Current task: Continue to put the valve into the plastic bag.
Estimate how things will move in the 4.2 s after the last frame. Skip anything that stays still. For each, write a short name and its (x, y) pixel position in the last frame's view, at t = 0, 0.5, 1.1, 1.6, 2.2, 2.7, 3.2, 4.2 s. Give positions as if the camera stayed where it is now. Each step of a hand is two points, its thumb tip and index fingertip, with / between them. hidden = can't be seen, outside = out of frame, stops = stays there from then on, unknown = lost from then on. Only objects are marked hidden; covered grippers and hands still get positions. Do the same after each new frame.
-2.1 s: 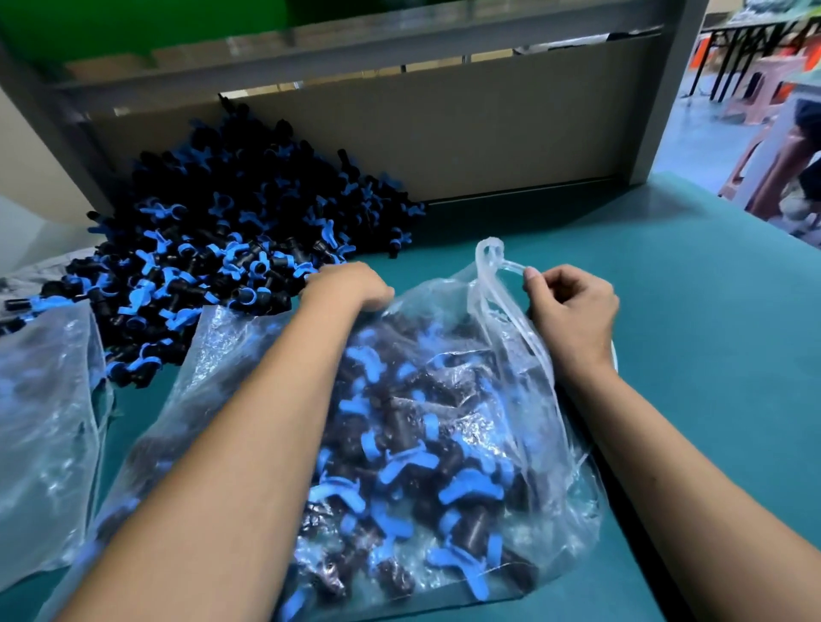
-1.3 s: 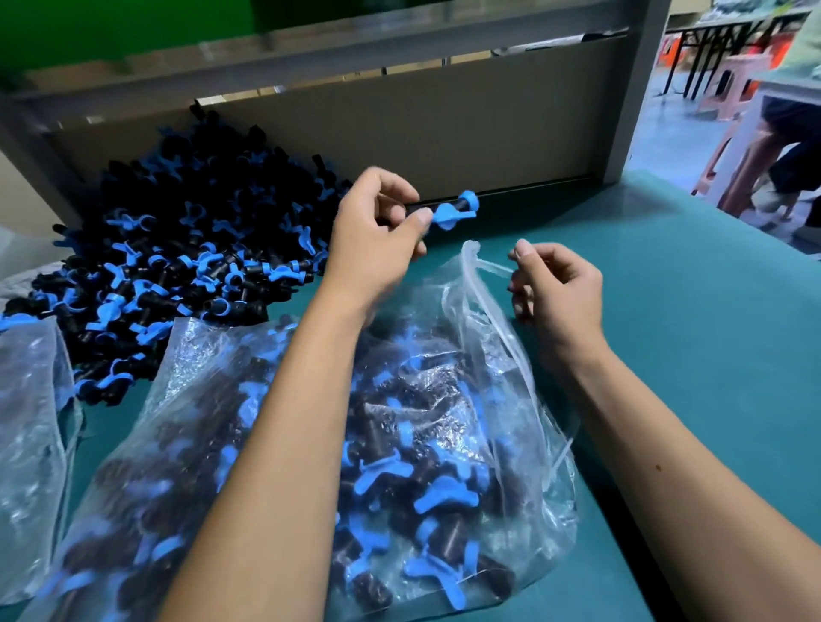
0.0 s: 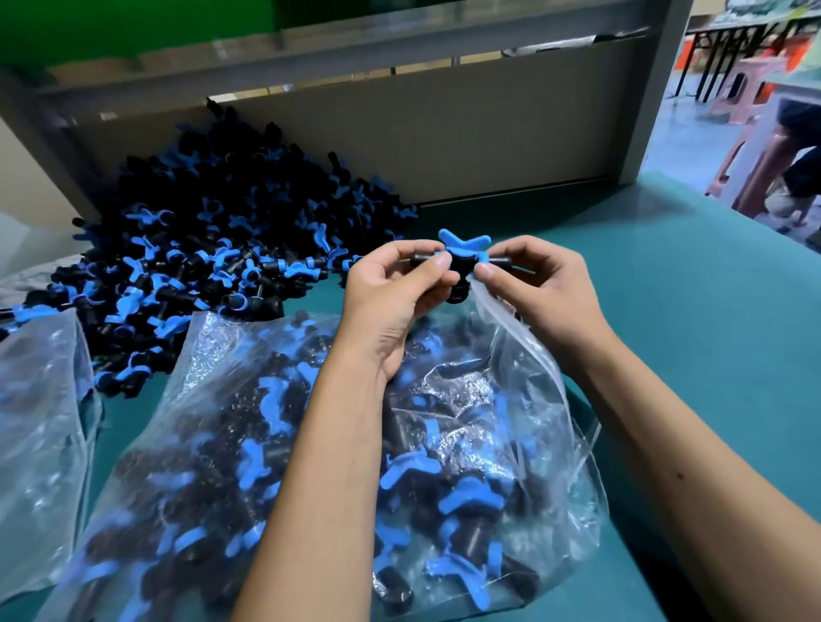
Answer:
clear plastic bag of valves: (378, 468) (378, 468) (378, 468) (378, 468) (358, 458) (360, 465) (366, 465) (361, 455)
black valve with blue handle: (462, 262) (465, 258) (477, 253) (458, 256) (493, 204) (512, 233) (495, 260) hidden
left hand: (443, 261)/(441, 255) (434, 270)/(424, 252) (437, 262)/(434, 253) (444, 223)/(426, 252) (464, 202)/(456, 241) (506, 324)/(526, 327) (457, 292)/(444, 303) (469, 258)/(474, 245)
right hand: (477, 270)/(486, 267) (501, 261)/(500, 243) (516, 248)/(519, 235) (455, 295)/(469, 256) (489, 240)/(493, 241) (529, 258)/(521, 244) (520, 270)/(514, 263) (435, 270)/(405, 252)

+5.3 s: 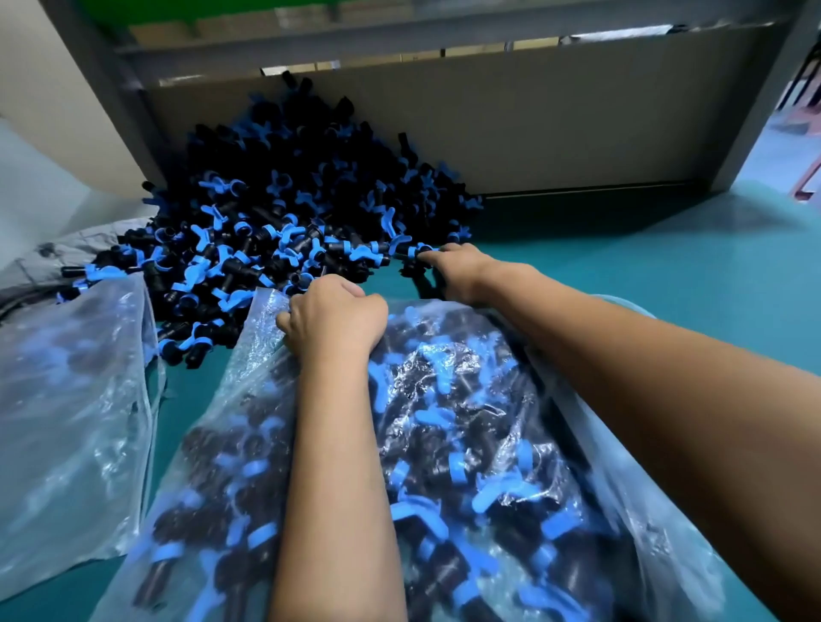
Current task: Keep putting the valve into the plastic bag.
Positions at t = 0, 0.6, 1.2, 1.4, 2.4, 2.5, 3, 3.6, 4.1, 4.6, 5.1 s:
clear plastic bag of valves: (398, 468) (398, 468) (398, 468) (398, 468) (398, 468) (398, 468) (398, 468) (409, 466) (407, 455) (413, 455) (408, 463)
black valve with blue handle: (421, 267) (425, 281) (470, 252) (528, 199) (599, 280) (591, 275) (586, 275) (642, 243) (618, 324) hidden hidden
left hand: (361, 309)/(369, 302) (363, 309)/(379, 301) (368, 276)/(388, 269) (433, 221)/(435, 243) (555, 281)/(544, 273) (538, 274)/(526, 268) (538, 269)/(521, 273) (543, 296)/(597, 271) (507, 292)/(534, 290) (572, 279)/(581, 277) (413, 257)/(426, 220)
right hand: (438, 289)/(422, 262) (442, 292)/(421, 269) (488, 266)/(488, 261) (549, 236)/(561, 216) (602, 274)/(594, 265) (613, 272)/(606, 262) (607, 271)/(603, 261) (636, 254)/(613, 264) (609, 293)/(608, 305) (556, 317)/(575, 339) (628, 239)/(623, 281)

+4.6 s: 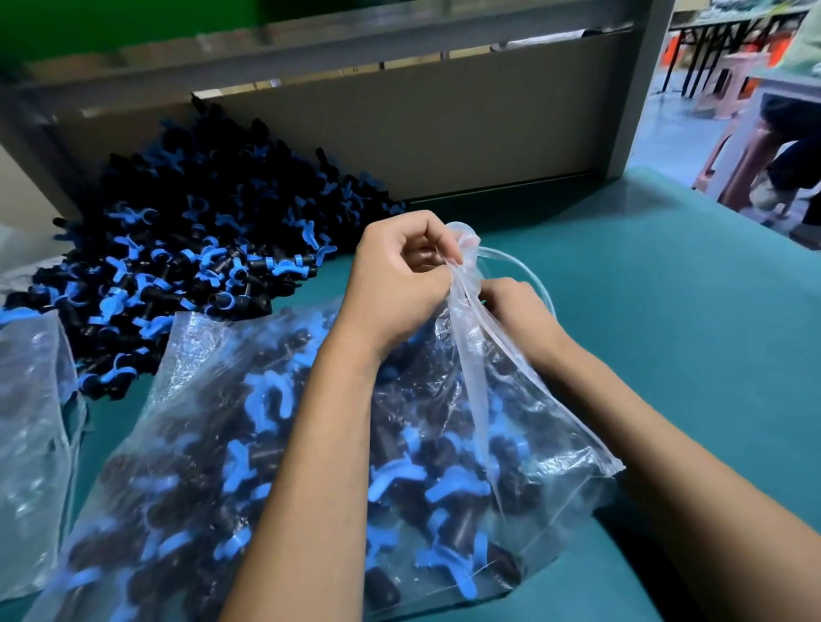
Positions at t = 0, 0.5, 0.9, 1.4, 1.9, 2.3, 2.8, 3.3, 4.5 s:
black valve with blue handle: (241, 305) (241, 305) (241, 305) (235, 312) (297, 234) (444, 231) (454, 268) (447, 264) (446, 263)
left hand: (450, 271)/(450, 269) (313, 267)/(317, 232) (176, 321)/(157, 316) (167, 341)/(151, 332) (240, 299)/(229, 256) (419, 259)/(418, 236) (431, 278)/(421, 269) (425, 286)/(418, 268) (418, 224)/(417, 269)
right hand: (448, 307)/(473, 325) (498, 231)/(497, 268) (291, 271)/(307, 275) (252, 320)/(211, 314) (284, 243)/(282, 224) (454, 201)/(443, 249) (468, 285)/(467, 267) (468, 273)/(470, 260) (476, 250)/(466, 249)

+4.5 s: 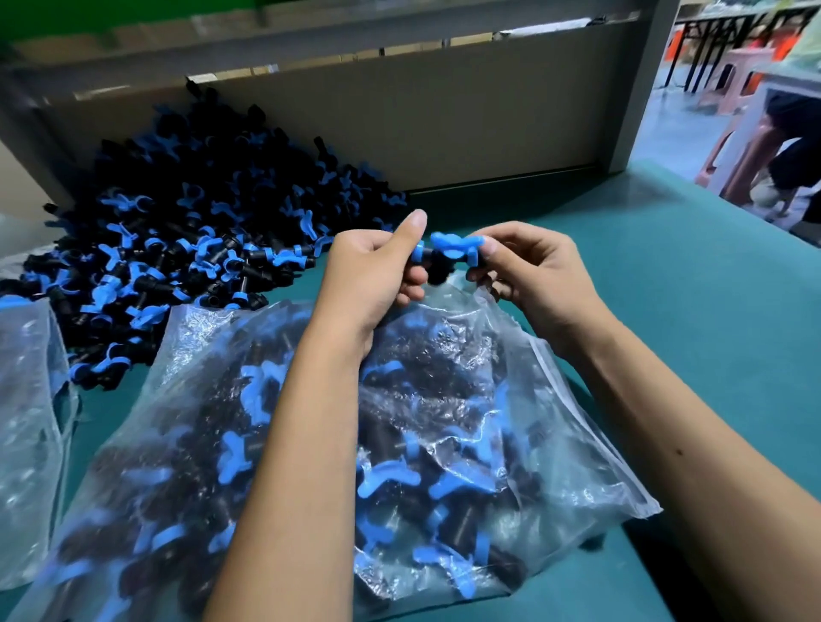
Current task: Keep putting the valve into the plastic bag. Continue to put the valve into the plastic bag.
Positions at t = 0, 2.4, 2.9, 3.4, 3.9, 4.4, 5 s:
clear plastic bag of valves: (359, 455) (348, 452) (341, 450) (345, 453) (326, 467) stops
black valve with blue handle: (285, 260) (285, 260) (285, 260) (285, 260) (285, 260) (288, 265) (310, 285)
left hand: (418, 214)/(417, 260) (449, 258)/(464, 251) (458, 260)/(483, 249) (409, 252)/(415, 220) (229, 304)/(253, 298) (230, 317)/(252, 309) (239, 314)/(260, 306)
right hand: (478, 241)/(467, 240) (470, 284)/(460, 274) unknown

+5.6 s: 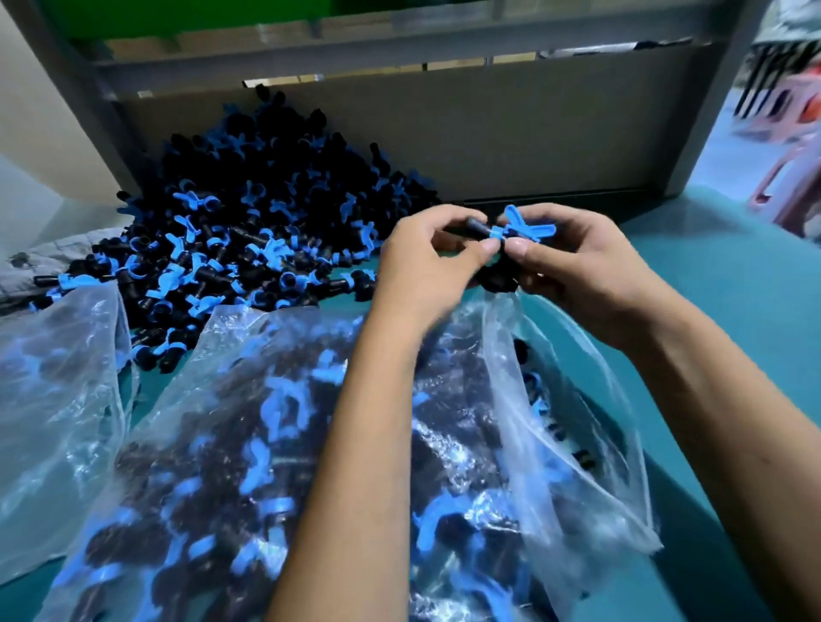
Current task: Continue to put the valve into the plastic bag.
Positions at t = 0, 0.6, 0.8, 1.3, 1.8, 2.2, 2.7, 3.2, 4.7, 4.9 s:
clear plastic bag of valves: (359, 475) (359, 475) (359, 475) (359, 475) (359, 475) (361, 467) (379, 457) (376, 466) stops
black valve with blue handle: (509, 246) (504, 275) (509, 265) (506, 264) (510, 243) (540, 270) hidden hidden hidden hidden
black valve with blue handle: (344, 286) (344, 286) (344, 286) (344, 286) (344, 286) (344, 286) (344, 286) hidden (372, 228) (451, 211)
left hand: (485, 249)/(479, 235) (496, 285)/(483, 267) (480, 273)/(475, 266) (480, 275)/(472, 270) (501, 232)/(493, 265) (455, 316)/(509, 322) (512, 262)/(529, 257) (461, 261)/(503, 199) (320, 264)/(336, 250) (405, 231)/(409, 254)
right hand: (506, 247)/(498, 233) (525, 272)/(525, 264) (543, 262)/(547, 255) (538, 259)/(548, 250) (527, 261)/(527, 254) (568, 255)/(560, 274) (504, 326)/(528, 336) (509, 293)/(523, 300) (370, 249)/(372, 221) (467, 197)/(468, 185)

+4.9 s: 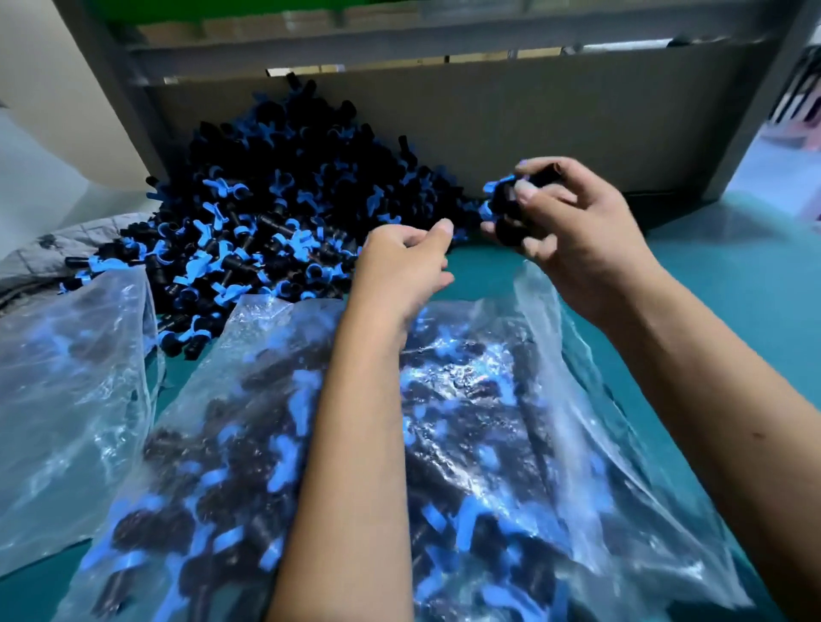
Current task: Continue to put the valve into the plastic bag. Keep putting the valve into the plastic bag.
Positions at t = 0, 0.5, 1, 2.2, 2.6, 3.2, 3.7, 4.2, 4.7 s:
clear plastic bag of valves: (404, 468) (404, 468) (404, 468) (404, 468) (406, 455) (413, 463) (381, 463) stops
black valve with blue handle: (516, 205) (621, 244) (607, 259) (648, 228) (630, 340) hidden hidden hidden hidden
black valve with blue handle: hidden (335, 279) (335, 279) (335, 279) (335, 279) (335, 279) (335, 279) (337, 283) (519, 239)
left hand: (443, 226)/(447, 250) (544, 262)/(540, 247) (521, 256)/(517, 247) (587, 289)/(527, 263) (537, 245)/(533, 231) (571, 204)/(560, 242) (310, 269)/(311, 286) (283, 278)/(289, 290) (463, 220)/(456, 227)
right hand: (513, 193)/(514, 181) (587, 234)/(581, 227) (587, 250)/(586, 246) (632, 244)/(628, 248) (581, 293)/(597, 323) (552, 281)/(585, 308) (377, 259)/(388, 262) (354, 278)/(335, 281) (547, 217)/(536, 199)

